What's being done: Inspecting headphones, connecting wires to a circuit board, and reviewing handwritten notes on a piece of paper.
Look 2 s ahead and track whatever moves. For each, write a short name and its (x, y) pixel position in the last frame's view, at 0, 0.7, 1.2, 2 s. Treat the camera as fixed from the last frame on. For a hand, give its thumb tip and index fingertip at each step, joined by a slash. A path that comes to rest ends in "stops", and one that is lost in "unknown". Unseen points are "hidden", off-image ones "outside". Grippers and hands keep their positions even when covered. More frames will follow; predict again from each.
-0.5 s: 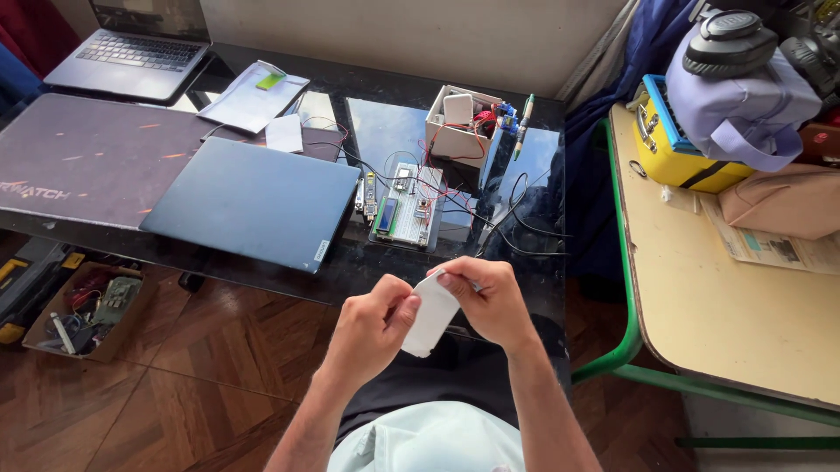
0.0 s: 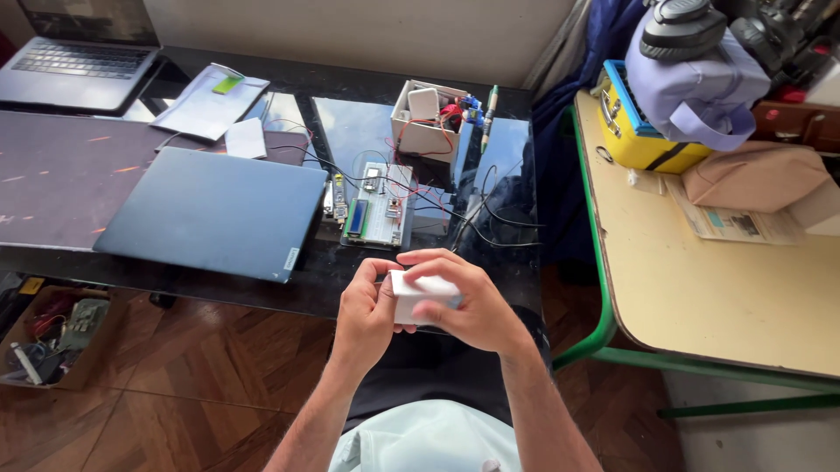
small white plastic case: (423, 298) (416, 282) (432, 290) (464, 261)
left hand: (392, 273)/(407, 275) (399, 255)/(414, 239) (422, 282)/(431, 231) (475, 258)/(475, 265)
right hand: (410, 307)/(403, 283) (415, 298)/(409, 284) (424, 283)/(418, 268) (479, 263)/(486, 263)

